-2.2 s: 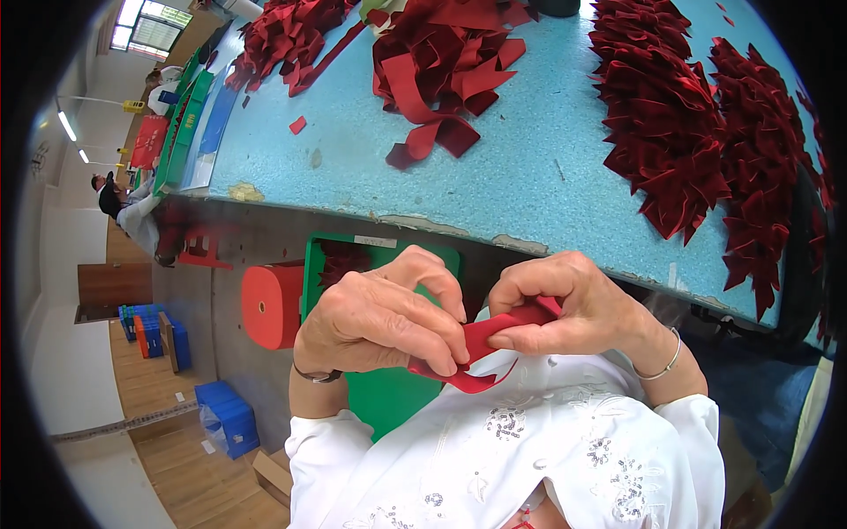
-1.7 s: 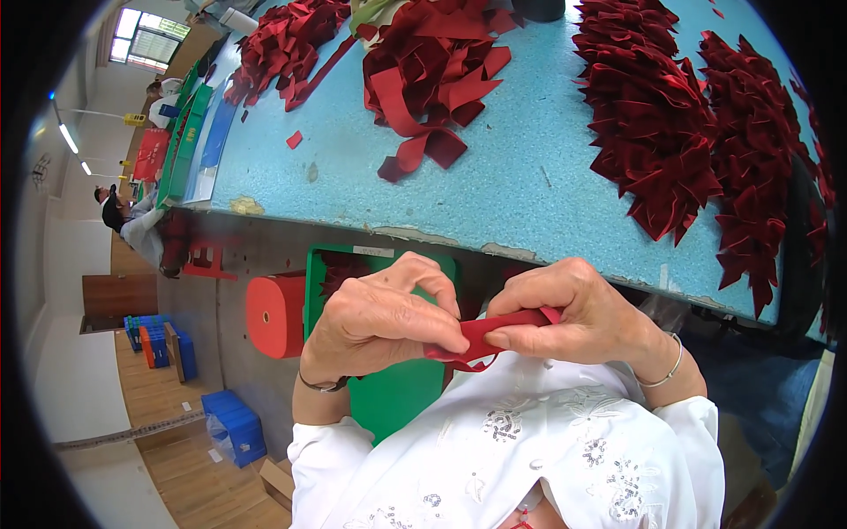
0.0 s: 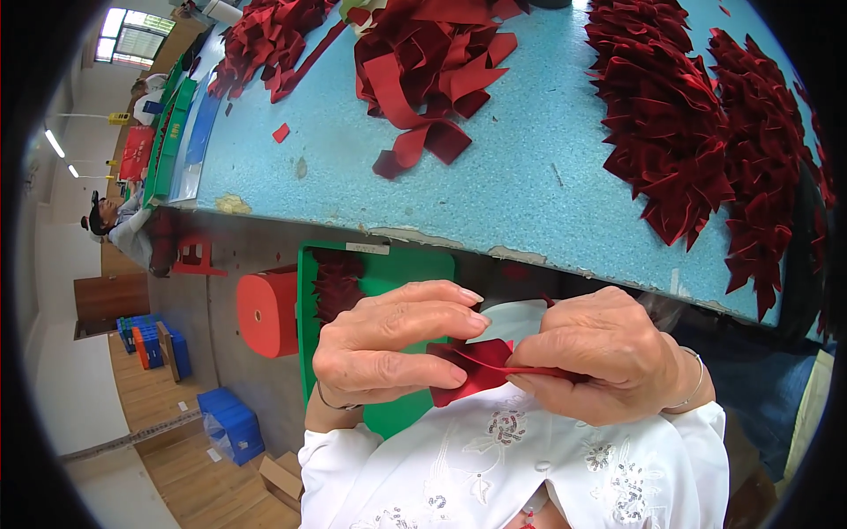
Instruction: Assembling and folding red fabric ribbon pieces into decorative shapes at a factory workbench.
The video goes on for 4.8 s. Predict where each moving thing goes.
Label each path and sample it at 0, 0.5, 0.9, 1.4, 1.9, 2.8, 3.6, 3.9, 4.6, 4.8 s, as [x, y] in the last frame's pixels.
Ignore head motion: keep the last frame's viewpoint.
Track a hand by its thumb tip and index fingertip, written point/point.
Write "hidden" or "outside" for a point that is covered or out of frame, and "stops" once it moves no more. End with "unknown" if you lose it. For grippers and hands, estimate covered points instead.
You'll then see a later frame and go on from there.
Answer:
red velvet ribbon strip: [482, 362] [484, 358] [484, 362] [479, 361] [475, 368] [528, 319] [531, 285] [526, 280] [513, 269] [506, 260]
right hand: [522, 377]/[521, 361] [526, 371]/[529, 357] [526, 371]/[531, 360] [520, 383]/[515, 366] [516, 385]/[507, 370] [542, 321]/[548, 309] [557, 293]/[567, 276] [548, 281]/[561, 267] [532, 276]/[542, 271] [527, 259]/[536, 257]

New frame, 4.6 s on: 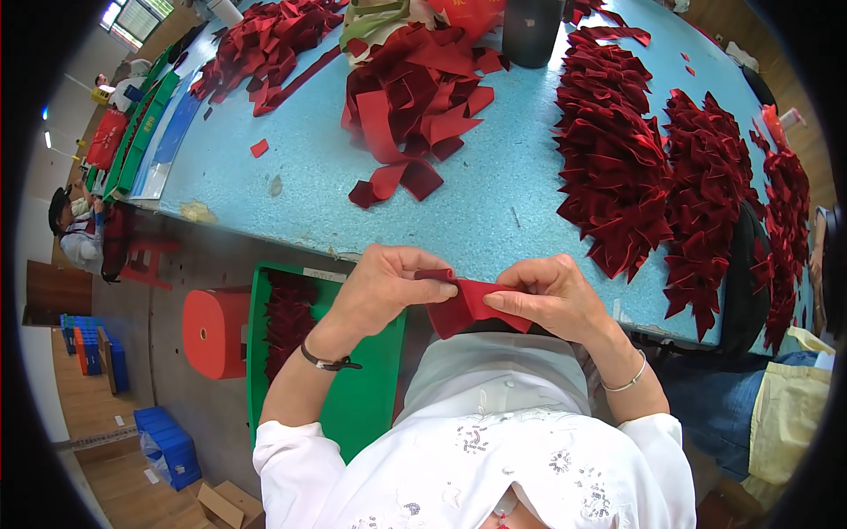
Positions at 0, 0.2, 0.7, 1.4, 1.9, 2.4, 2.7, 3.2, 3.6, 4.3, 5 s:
red velvet ribbon strip: [474, 296] [467, 289] [443, 267] [433, 237] [429, 235] [427, 234] [428, 229] [432, 227] [443, 226] [453, 224] [458, 222]
left hand: [446, 285]/[452, 273] [436, 286]/[445, 274] [379, 252]/[385, 241] [344, 224]/[352, 214] [336, 234]/[349, 222] [336, 243]/[348, 230] [332, 242]/[346, 230] [331, 238]/[352, 229] [334, 236]/[353, 227] [338, 238]/[363, 224] [345, 241]/[376, 218]
right hand: [491, 303]/[499, 300] [486, 289]/[494, 287] [498, 277]/[503, 265] [514, 248]/[519, 243] [540, 244]/[529, 226] [544, 239]/[533, 221] [538, 225]/[534, 215] [542, 226]/[538, 216] [558, 235]/[549, 214] [574, 238]/[565, 215] [589, 235]/[584, 210]

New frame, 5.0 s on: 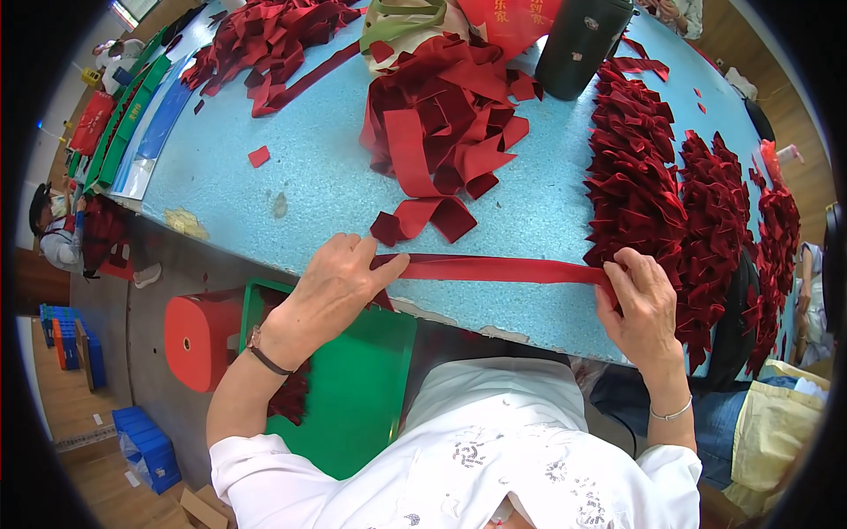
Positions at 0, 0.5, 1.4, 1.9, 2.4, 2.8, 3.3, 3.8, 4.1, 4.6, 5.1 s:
red velvet ribbon strip: [490, 268] [531, 270] [514, 272] [479, 270] [495, 272] [489, 272] [515, 274] [505, 274] [510, 276] [515, 278] [490, 275]
right hand: [612, 286]/[611, 265] [460, 283]/[446, 252] [447, 321]/[454, 277] [461, 331]/[485, 279] [508, 326]/[544, 277] [537, 316]/[562, 276] [439, 314]/[444, 262] [427, 340]/[441, 275] [434, 344]/[453, 282] [442, 348]/[467, 286] [464, 346]/[501, 285]

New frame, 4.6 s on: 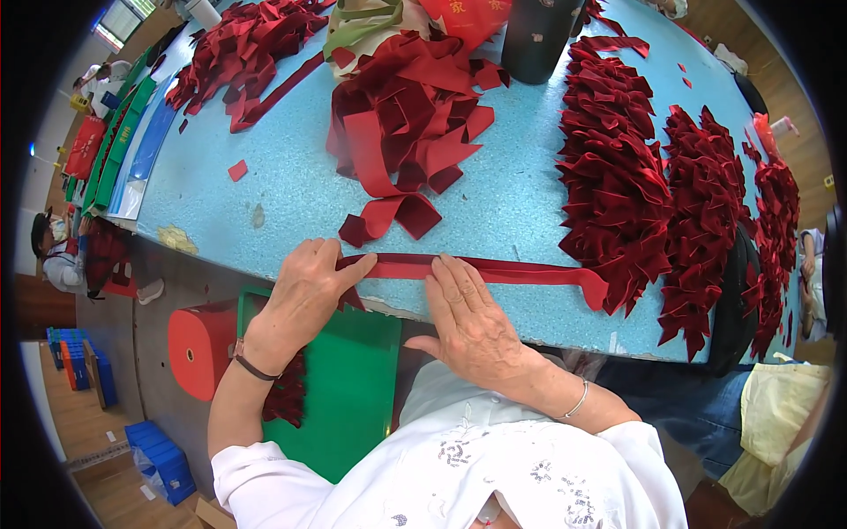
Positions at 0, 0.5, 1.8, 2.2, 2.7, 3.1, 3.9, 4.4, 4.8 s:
red velvet ribbon strip: [487, 271] [461, 270] [456, 268] [441, 286] [426, 317] [440, 342] [434, 367] [435, 367] [431, 344]
right hand: [418, 346]/[437, 282] [440, 342]/[472, 279] [504, 247]/[515, 224] [394, 255]/[393, 245] [403, 315]/[409, 306] [431, 329]/[443, 326] [450, 359]/[463, 354] [437, 352]/[445, 351] [452, 348]/[455, 340]

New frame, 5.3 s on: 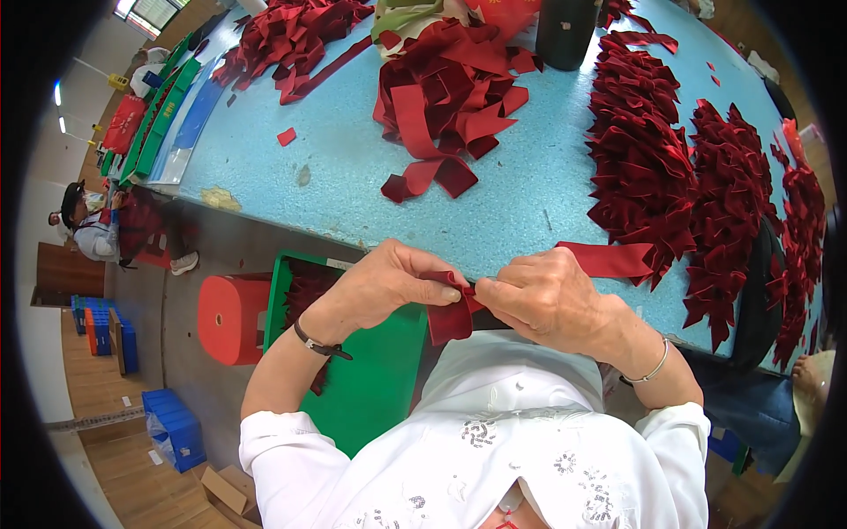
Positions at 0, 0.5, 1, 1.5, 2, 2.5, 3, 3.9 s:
red velvet ribbon strip: [461, 300] [481, 298] [481, 292] [479, 298] [479, 289] [489, 282] [519, 268] [565, 267]
left hand: [452, 294]/[463, 281] [448, 291]/[459, 283] [446, 293]/[460, 278] [447, 302]/[462, 287] [454, 286]/[462, 267] [478, 275]/[482, 259] [503, 261]/[508, 248] [526, 260]/[532, 238]
right hand: [489, 299]/[500, 294] [499, 291]/[515, 296] [504, 292]/[506, 288] unknown

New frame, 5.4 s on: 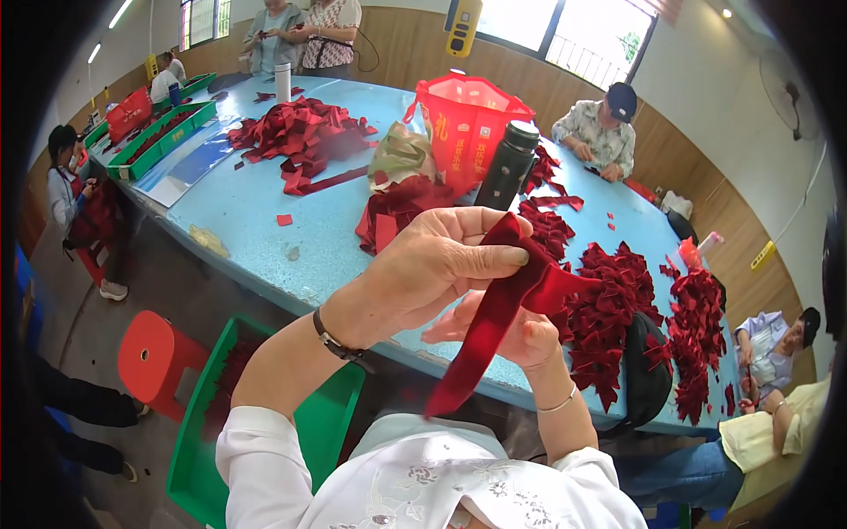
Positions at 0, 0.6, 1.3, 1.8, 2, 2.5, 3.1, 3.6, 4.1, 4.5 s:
red velvet ribbon strip: [524, 280] [493, 332] [473, 353] [458, 351] [464, 345] [474, 341] [469, 354] [466, 360] [462, 359] [463, 350]
left hand: [516, 248]/[529, 228] [482, 313]/[503, 277] [477, 342]/[478, 310] [448, 354]/[446, 325] [448, 351]/[452, 328] [463, 341]/[472, 316] [447, 347]/[452, 313] [441, 349]/[445, 320] [438, 356]/[445, 324] [444, 349]/[443, 324]
right hand: [522, 323]/[463, 293] [500, 341]/[451, 367] [471, 352]/[461, 344] [470, 347]/[466, 343] [475, 346]/[472, 338] [488, 344]/[484, 334] [486, 344]/[480, 351] [486, 374]/[483, 364] [484, 362]/[483, 360] [487, 354]/[483, 347]

